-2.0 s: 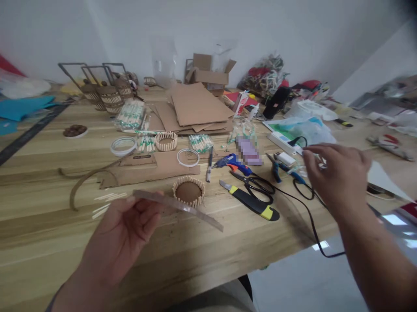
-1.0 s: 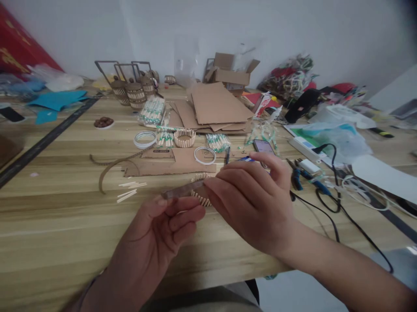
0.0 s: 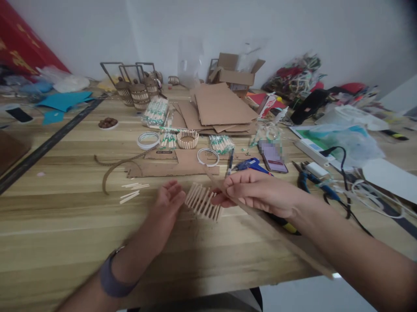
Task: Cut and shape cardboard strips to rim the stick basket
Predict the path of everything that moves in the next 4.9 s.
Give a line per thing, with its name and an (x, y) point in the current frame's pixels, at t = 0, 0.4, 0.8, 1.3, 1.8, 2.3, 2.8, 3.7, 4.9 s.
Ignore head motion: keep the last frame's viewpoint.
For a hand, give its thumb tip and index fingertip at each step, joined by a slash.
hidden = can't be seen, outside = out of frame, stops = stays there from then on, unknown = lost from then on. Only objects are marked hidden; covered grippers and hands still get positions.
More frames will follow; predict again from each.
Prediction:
thin cardboard strip: (261, 220) (240, 210) (230, 247) (222, 245) (223, 246) (196, 224) (195, 224) (217, 229) (204, 221)
round stick basket: (203, 202) (190, 195) (188, 194) (189, 195) (190, 195) (190, 197) (189, 197) (193, 201) (188, 197)
left hand: (184, 190)/(178, 183) (188, 197)/(184, 179) (168, 198)/(178, 177) (182, 205)/(177, 176) (184, 202)/(180, 178) (180, 198)/(177, 179) (180, 202)/(174, 178) (177, 203)/(186, 187) (182, 207)/(183, 180)
right hand: (224, 195)/(228, 199) (225, 194)/(230, 201) (202, 234)/(214, 237) (197, 231)/(208, 234) (198, 230)/(208, 233) (197, 226)/(204, 231) (197, 219)/(203, 226) (193, 222)/(207, 229) (213, 218)/(217, 231)

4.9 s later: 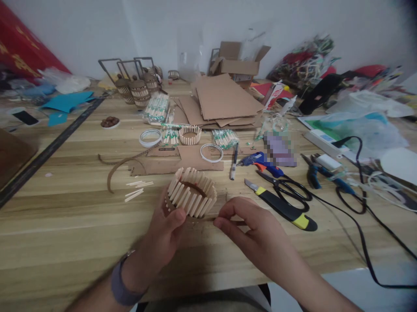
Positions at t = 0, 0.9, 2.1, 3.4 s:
thin cardboard strip: (208, 219) (228, 223) (207, 218) (203, 217)
left hand: (184, 205)/(185, 177) (199, 223)/(198, 181) (190, 216)/(189, 179) (186, 206)/(174, 182)
right hand: (217, 215)/(222, 229) (209, 219)/(215, 226) (221, 215)/(224, 224) (209, 208)/(213, 217)

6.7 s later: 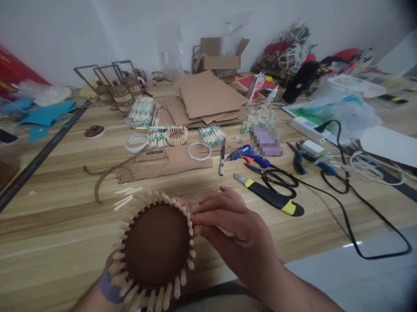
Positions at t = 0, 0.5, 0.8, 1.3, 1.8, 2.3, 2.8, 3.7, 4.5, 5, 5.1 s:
thin cardboard strip: hidden hidden hidden (188, 222) (186, 236) hidden hidden hidden hidden hidden hidden
round stick basket: hidden hidden hidden (182, 198) (188, 206) (173, 205) (174, 202) (178, 160) (202, 131) (213, 130) (214, 133)
right hand: (194, 219)/(190, 229) (186, 230)/(203, 234) (186, 228)/(206, 226) (195, 229)/(187, 181) (191, 242)/(199, 175) (165, 231)/(173, 203) (161, 219)/(173, 225) (180, 172)/(177, 172) (201, 141)/(200, 142) (210, 141)/(208, 135) (204, 149)/(201, 142)

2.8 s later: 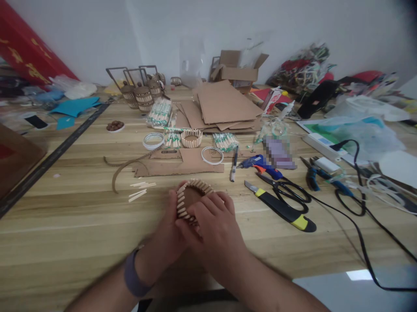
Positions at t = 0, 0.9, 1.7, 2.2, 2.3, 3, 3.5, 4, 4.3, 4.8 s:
round stick basket: (193, 199) (194, 162) (218, 137) (228, 137) stops
notched cardboard piece: (192, 160) (192, 160) (192, 160) (192, 160) (192, 160) (189, 158) (189, 153) (223, 190) (202, 202) (213, 225)
right hand: (178, 215)/(188, 222) (194, 173)/(191, 173) (216, 146)/(214, 146) (224, 147)/(221, 141) (218, 154)/(215, 147) (203, 164)/(201, 163) (218, 159)/(206, 153) (265, 203)/(250, 188) (218, 224)/(203, 225) (242, 272)/(226, 264)

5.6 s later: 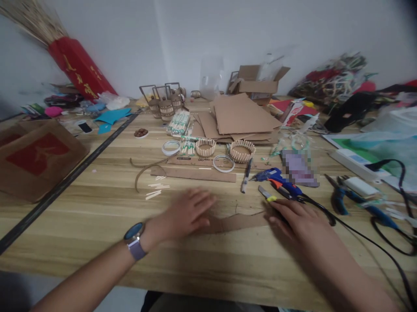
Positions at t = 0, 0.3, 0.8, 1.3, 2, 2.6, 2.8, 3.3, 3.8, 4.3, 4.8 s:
notched cardboard piece: (212, 224) (195, 194) stops
wide straight cardboard strip: (194, 174) (196, 173) (193, 163) (132, 77) (211, 209) (211, 214) (209, 213) (210, 215) (209, 214) (209, 214) (210, 211)
left hand: (206, 217)/(213, 199) (177, 174)/(184, 170) (174, 161)/(177, 163) (156, 119)/(158, 123) (190, 202)/(196, 204) (187, 228)/(194, 209) (176, 221)/(182, 211) (169, 227)/(178, 216) (169, 222)/(179, 216) (169, 226)/(179, 215) (170, 218)/(180, 210)
right hand: (271, 217)/(265, 204) (241, 227)/(231, 216) (237, 225)/(228, 217) (233, 224)/(225, 216) (259, 221)/(251, 210) (248, 219)/(237, 206) (248, 217)/(239, 205) (261, 216)/(246, 207) (265, 216)/(249, 208) stops

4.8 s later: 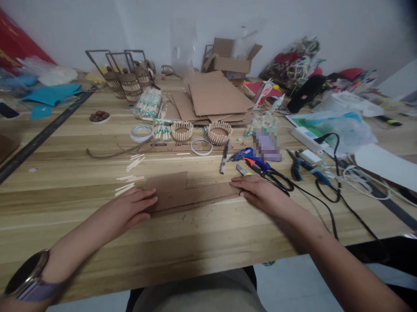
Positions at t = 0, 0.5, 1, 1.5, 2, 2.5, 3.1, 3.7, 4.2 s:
wide straight cardboard strip: (192, 196) (192, 196) (192, 195) (198, 194) (220, 191) stops
marker pen: (224, 157) (224, 157) (224, 157) (224, 157) (224, 157) (224, 157) (224, 157) (225, 159) (262, 187)
left hand: (149, 210)/(160, 201) (149, 208)/(160, 201) (149, 208)/(159, 202) (183, 202)/(194, 199) (199, 201)/(216, 197) stops
right hand: (241, 190)/(228, 186) (244, 190)/(230, 186) (245, 190)/(230, 186) (247, 190)/(229, 187) (246, 191)/(230, 188) (244, 190)/(229, 186) (245, 191)/(228, 187) (230, 150)/(227, 155) (243, 174)/(233, 175)

